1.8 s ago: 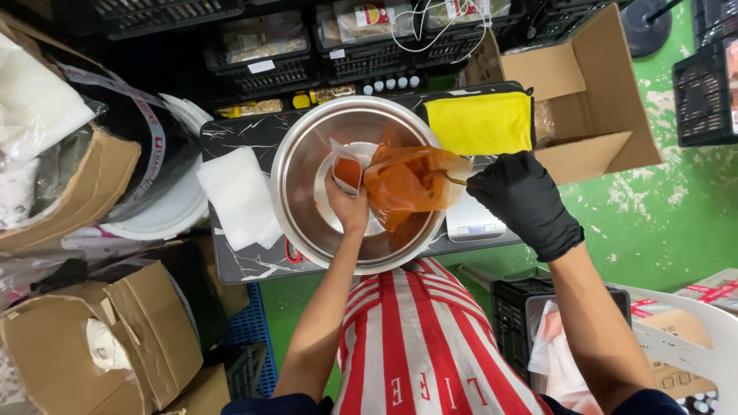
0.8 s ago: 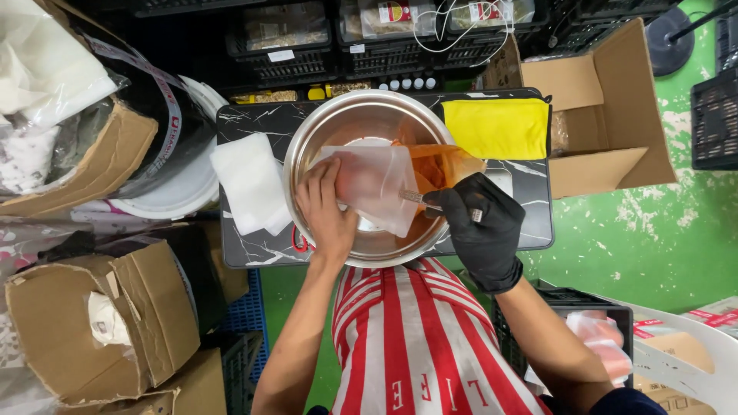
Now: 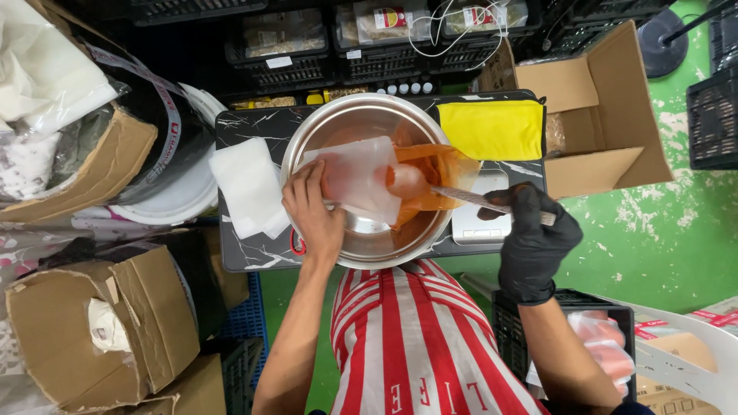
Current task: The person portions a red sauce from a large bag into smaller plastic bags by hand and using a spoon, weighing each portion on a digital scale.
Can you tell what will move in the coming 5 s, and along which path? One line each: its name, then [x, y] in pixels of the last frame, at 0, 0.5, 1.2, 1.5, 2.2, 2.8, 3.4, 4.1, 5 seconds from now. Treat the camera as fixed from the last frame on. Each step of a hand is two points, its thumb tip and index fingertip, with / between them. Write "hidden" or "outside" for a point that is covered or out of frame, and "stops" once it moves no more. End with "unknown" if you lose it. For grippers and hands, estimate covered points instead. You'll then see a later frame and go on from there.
metal spoon: [467, 197] [467, 183] [439, 174] stops
small translucent pouch with red contents: [353, 178] [346, 204] [521, 204] [527, 204] [527, 204] [524, 206] [536, 205] [517, 206] [517, 206]
left hand: [327, 208]/[322, 164] [356, 213]/[328, 191] [526, 216]/[516, 188] [521, 243]/[503, 190] [501, 240]/[500, 208] [511, 231]/[509, 228] [522, 218]/[520, 223] [496, 225]/[496, 204] [495, 230]/[494, 219]
right hand: [518, 185]/[494, 201] [498, 174]/[487, 182] [518, 201]/[519, 183] [537, 206]/[537, 184] [553, 202]/[550, 175] [540, 190]/[538, 177] [559, 194]/[562, 188] [550, 194]/[552, 174] [542, 193]/[545, 174]

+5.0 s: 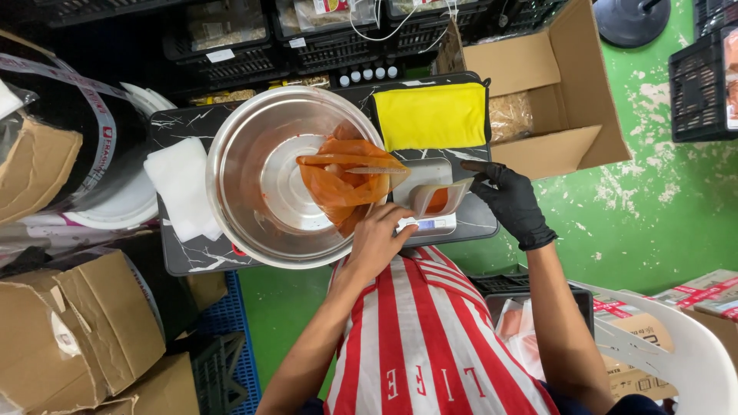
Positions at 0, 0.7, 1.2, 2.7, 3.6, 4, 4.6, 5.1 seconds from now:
metal spoon: [369, 171] [369, 171] [369, 171] [364, 153] [344, 171] [294, 211] [323, 192] [382, 168]
small translucent pouch with red contents: [436, 199] [428, 197] [285, 216] [268, 194] [283, 201] [292, 197] [288, 196] [297, 236]
large orange-stained plastic bag: [347, 179] [347, 179] [347, 179] [329, 173] [339, 168] stops
left hand: [415, 226]/[414, 214] [407, 218]/[374, 171] [335, 222]/[236, 169] [298, 199]/[238, 166] [305, 209]/[263, 172] [315, 212]/[268, 170] [313, 210]/[264, 167] [321, 253]/[284, 199]
right hand: [465, 184]/[469, 164] [467, 196]/[472, 182] [320, 230]/[310, 228] [375, 154]/[377, 150] [376, 158]/[367, 156] [285, 209]/[281, 202] [361, 184]/[345, 182] [406, 171]/[400, 168]

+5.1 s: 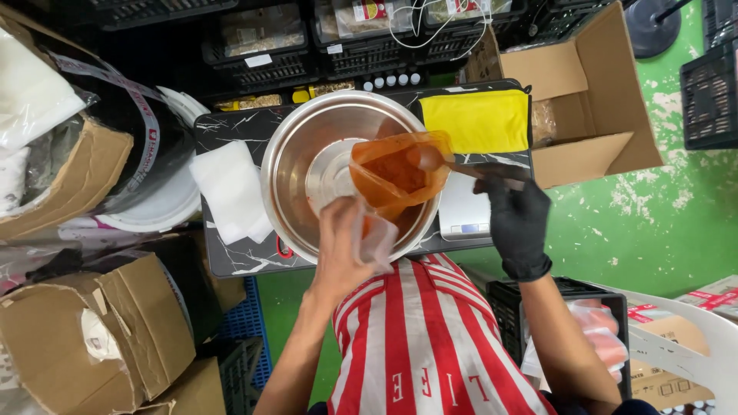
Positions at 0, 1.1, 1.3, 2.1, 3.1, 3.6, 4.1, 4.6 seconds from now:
metal spoon: [468, 169] [566, 155] [566, 151] [585, 157] [431, 164] [422, 168] stops
small translucent pouch with red contents: [374, 236] [510, 197] [510, 197] [516, 196] [368, 244] [328, 254] [298, 222] [282, 221]
left hand: [395, 253]/[364, 199] [517, 252]/[478, 184] [490, 249]/[454, 201] [534, 247]/[500, 156] [373, 260]/[382, 171] [307, 242]/[350, 178] [314, 215]/[307, 211] [274, 212]/[282, 215]
right hand: [491, 173]/[484, 170] [628, 159]/[611, 153] [632, 158]/[615, 149] [652, 173]/[639, 168] [448, 169]/[463, 143] [352, 216]/[358, 204] [318, 209]/[322, 198] [306, 201]/[308, 192]

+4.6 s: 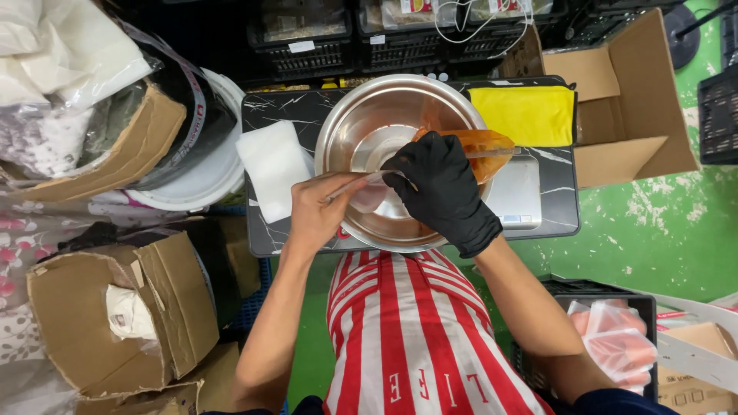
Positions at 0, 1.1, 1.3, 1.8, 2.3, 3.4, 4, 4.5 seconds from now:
small translucent pouch with red contents: [367, 189] [356, 170] [357, 176] [491, 219] [725, 378] [644, 396] [667, 402] hidden
empty translucent plastic pouch: hidden [277, 164] [278, 165] [294, 91] [633, 173] [657, 208] [608, 216] [575, 196]
left hand: [360, 180]/[369, 183] [321, 210]/[298, 180] [314, 204]/[303, 183] [310, 106]/[309, 111] [655, 192]/[627, 169] [648, 206]/[654, 208] [592, 208]/[598, 222] [560, 188]/[565, 201]
right hand: [386, 173]/[390, 164] [373, 166]/[374, 163] [376, 164]/[381, 168] [510, 219]/[522, 221] outside [603, 385]/[608, 394] [627, 382]/[633, 386] [625, 352]/[630, 354]

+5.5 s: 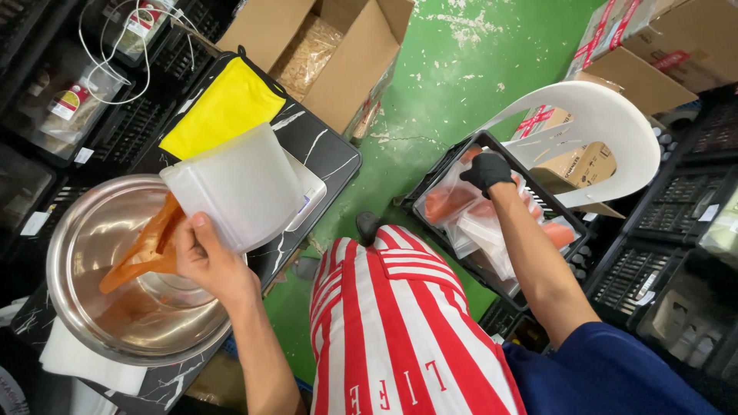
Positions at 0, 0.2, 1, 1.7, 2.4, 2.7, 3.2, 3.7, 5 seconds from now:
empty translucent plastic pouch: [234, 189] [238, 193] outside outside [53, 342] [100, 320] [99, 312] [11, 298] outside
left hand: [194, 214]/[211, 218] [200, 218]/[212, 220] outside outside [124, 330]/[120, 344] [154, 330]/[151, 345] [159, 320]/[153, 328] [87, 331]/[82, 339] [107, 314]/[70, 296]
right hand: [460, 177]/[473, 169] [454, 144]/[465, 142] outside/[19, 395] [111, 406]/[99, 381] [126, 332]/[118, 324] [194, 316]/[186, 309] [178, 293]/[177, 285] [112, 277]/[121, 284] [69, 274]/[54, 275]

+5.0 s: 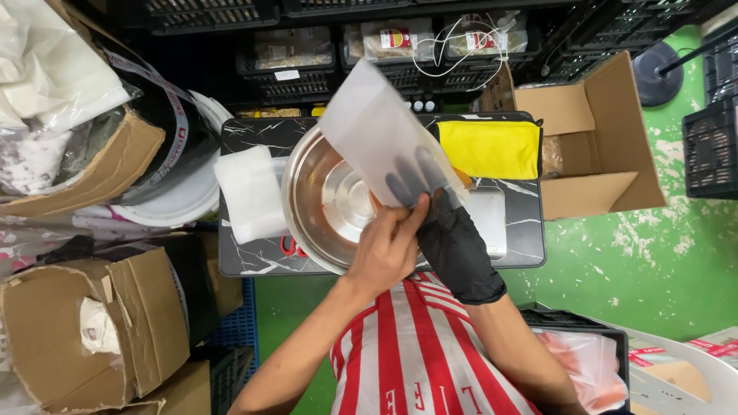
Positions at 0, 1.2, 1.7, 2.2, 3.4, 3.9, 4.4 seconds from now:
empty translucent plastic pouch: [386, 138] [363, 186] [372, 181] [374, 190] [385, 190] [390, 192] [389, 195]
left hand: [411, 225]/[425, 200] [289, 166]/[288, 169] [306, 175]/[301, 159] [311, 176]/[305, 175] [320, 186]/[319, 190] [318, 190]/[317, 197] [305, 190]/[304, 187]
right hand: [435, 186]/[420, 176] [416, 178]/[394, 184] [416, 180]/[385, 179] [416, 187]/[384, 183] [445, 221]/[457, 191] [451, 218]/[457, 197] [457, 220]/[453, 213]

